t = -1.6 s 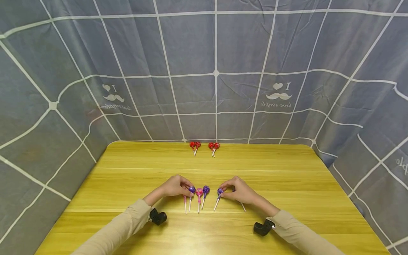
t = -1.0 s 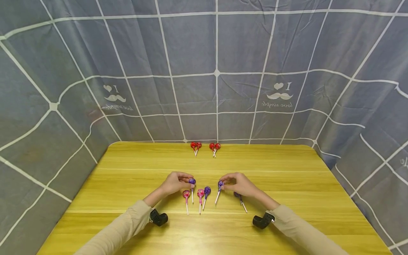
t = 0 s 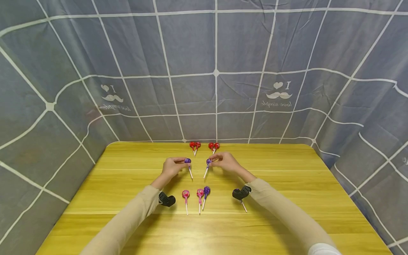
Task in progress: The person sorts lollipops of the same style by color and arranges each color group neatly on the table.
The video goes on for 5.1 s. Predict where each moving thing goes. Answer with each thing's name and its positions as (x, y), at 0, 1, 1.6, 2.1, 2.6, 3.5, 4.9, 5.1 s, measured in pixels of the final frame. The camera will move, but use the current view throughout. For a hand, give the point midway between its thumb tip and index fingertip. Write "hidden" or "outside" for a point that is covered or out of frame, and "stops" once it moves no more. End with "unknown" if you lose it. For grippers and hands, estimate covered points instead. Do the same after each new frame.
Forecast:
purple lollipop: (208, 164) (199, 158) stops
left hand: (186, 162) (189, 157) (189, 159) (190, 158) (190, 158) (190, 158) (199, 172) (203, 177)
right hand: (207, 162) (197, 157) (197, 158) (196, 158) (197, 158) (199, 156) (222, 168) (227, 172)

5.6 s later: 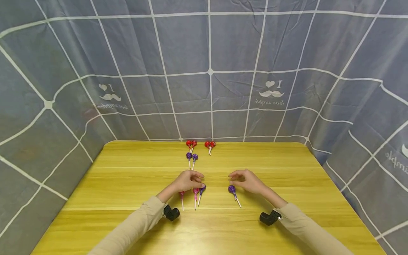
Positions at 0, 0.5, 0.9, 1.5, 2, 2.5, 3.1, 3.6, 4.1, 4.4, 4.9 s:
purple lollipop: (202, 190) (202, 188) (202, 188) (203, 189) (204, 188) (205, 184) (205, 169) (205, 160) (206, 157) stops
purple lollipop: (233, 191) (232, 190) (232, 191) (232, 190) (230, 189) (227, 184) (224, 173) (220, 163) (216, 158) stops
left hand: (202, 182) (203, 186) (201, 187) (202, 188) (203, 188) (203, 185) (203, 169) (203, 160) (204, 156) stops
right hand: (227, 181) (229, 188) (230, 190) (229, 190) (229, 189) (226, 183) (222, 173) (218, 162) (214, 157) stops

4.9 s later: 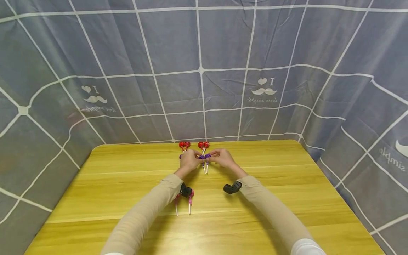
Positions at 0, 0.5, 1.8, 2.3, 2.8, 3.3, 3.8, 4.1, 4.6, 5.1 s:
left hand: (201, 158) (201, 159) (200, 159) (198, 160) (190, 164) (182, 173) (173, 186) (171, 191) (172, 194) (174, 194)
right hand: (206, 158) (206, 159) (207, 159) (208, 160) (206, 167) (203, 173) (199, 184) (198, 190) (191, 193) (186, 193)

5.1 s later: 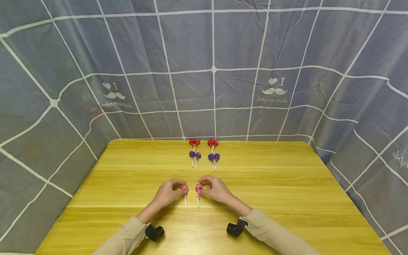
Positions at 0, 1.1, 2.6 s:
pink lollipop: (186, 190) (186, 185) (192, 172)
pink lollipop: (199, 189) (199, 187) (199, 174)
left hand: (184, 188) (184, 184) (189, 171)
right hand: (196, 188) (195, 187) (195, 172)

